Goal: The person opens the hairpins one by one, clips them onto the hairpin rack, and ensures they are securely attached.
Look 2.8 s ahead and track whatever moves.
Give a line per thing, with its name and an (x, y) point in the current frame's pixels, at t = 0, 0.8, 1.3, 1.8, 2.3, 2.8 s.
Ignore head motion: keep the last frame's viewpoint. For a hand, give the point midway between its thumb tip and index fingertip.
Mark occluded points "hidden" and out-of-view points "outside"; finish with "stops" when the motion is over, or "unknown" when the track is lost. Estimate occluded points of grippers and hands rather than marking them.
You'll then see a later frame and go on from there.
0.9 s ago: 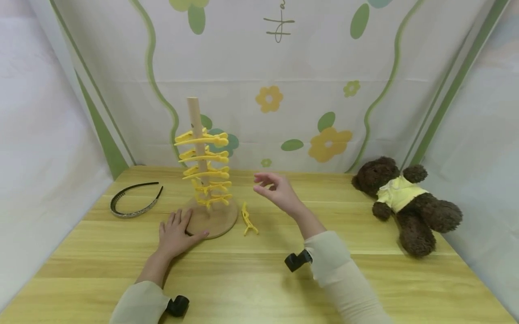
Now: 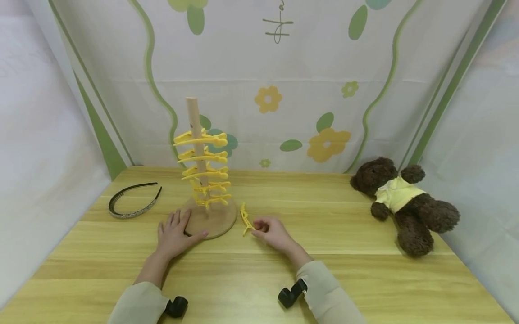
yellow hair clip: (247, 220) (252, 217) (253, 216) (261, 206) (272, 173) (269, 139)
right hand: (251, 230) (264, 222) (263, 224) (272, 210) (288, 175) (287, 141)

